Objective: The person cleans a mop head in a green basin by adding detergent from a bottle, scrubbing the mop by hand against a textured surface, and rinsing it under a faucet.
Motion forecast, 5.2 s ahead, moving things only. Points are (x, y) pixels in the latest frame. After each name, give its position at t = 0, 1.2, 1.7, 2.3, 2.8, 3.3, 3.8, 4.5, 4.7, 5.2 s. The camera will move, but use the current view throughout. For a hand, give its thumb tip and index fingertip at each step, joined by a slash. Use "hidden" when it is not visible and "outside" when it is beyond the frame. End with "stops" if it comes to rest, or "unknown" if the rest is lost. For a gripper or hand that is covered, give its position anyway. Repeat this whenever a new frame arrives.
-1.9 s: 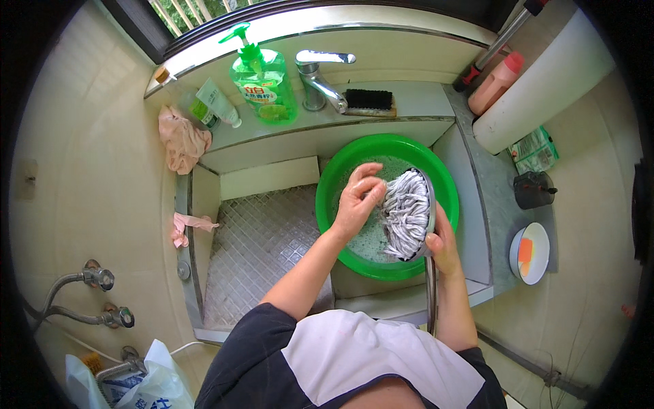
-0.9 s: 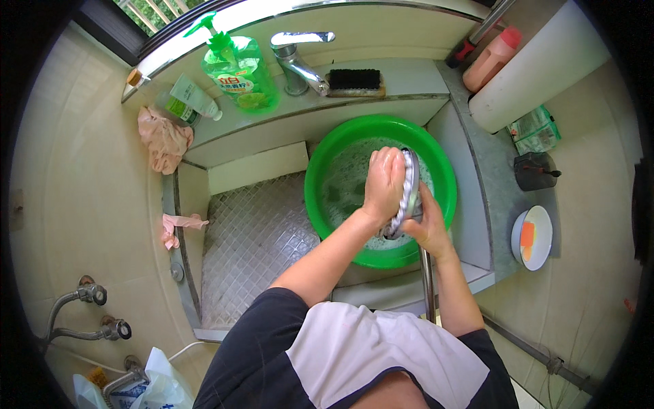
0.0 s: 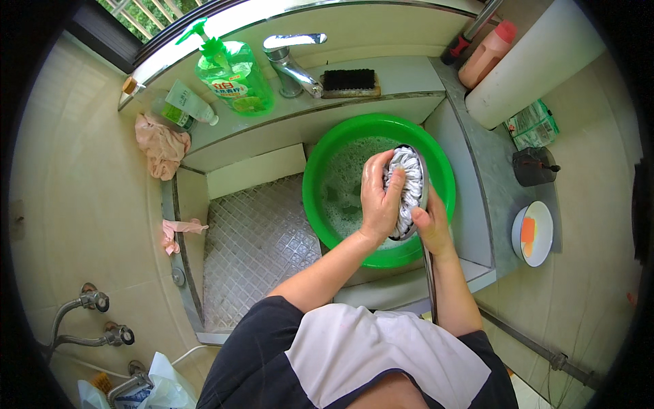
string mop with metal handle: (411, 192) (403, 194) (409, 198) (403, 199) (394, 209) (403, 198) (407, 191) (397, 196) stops
left hand: (403, 175)/(394, 155) (386, 165)/(388, 174) (394, 169)/(395, 178) (377, 152)/(383, 140) (383, 160)/(394, 157) (376, 184)/(384, 163) (391, 178)/(391, 178) (351, 163)/(376, 150) (383, 178)/(383, 171) (381, 169)/(388, 178)
right hand: (414, 211)/(411, 172) (396, 230)/(408, 175) (399, 243)/(409, 181) (413, 247)/(414, 190) (405, 263)/(403, 194) (413, 242)/(414, 183) (396, 234)/(411, 180) (401, 229)/(411, 180) (392, 235)/(405, 181) (384, 236)/(402, 180)

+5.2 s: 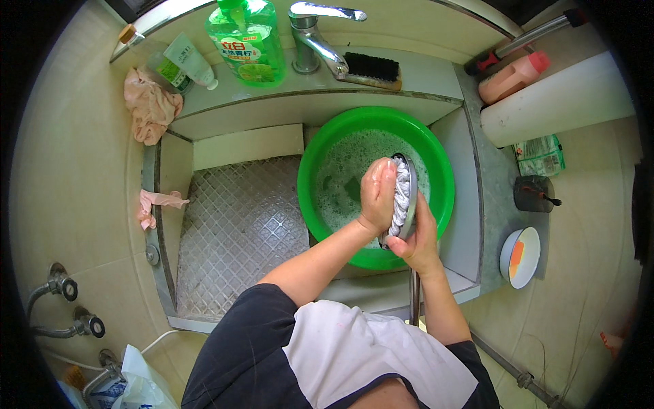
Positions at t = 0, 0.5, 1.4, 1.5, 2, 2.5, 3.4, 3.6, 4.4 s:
string mop with metal handle: (404, 199) (399, 199) (406, 199) (412, 195) (418, 193) (424, 196) (394, 188) (402, 187) (456, 341)
left hand: (390, 169)/(395, 179) (378, 162)/(385, 160) (376, 158)/(384, 158) (361, 157)/(371, 154) (395, 217)/(387, 207) (400, 227)/(400, 211) (422, 260)/(428, 255) (422, 256)/(423, 256) (450, 313)/(456, 319)
right hand: (384, 240)/(409, 184) (390, 235)/(406, 184) (414, 232)/(420, 186) (419, 228)/(428, 183) (431, 223)/(431, 180) (445, 216)/(434, 181) (443, 273)/(456, 239) (417, 355)/(404, 356) outside

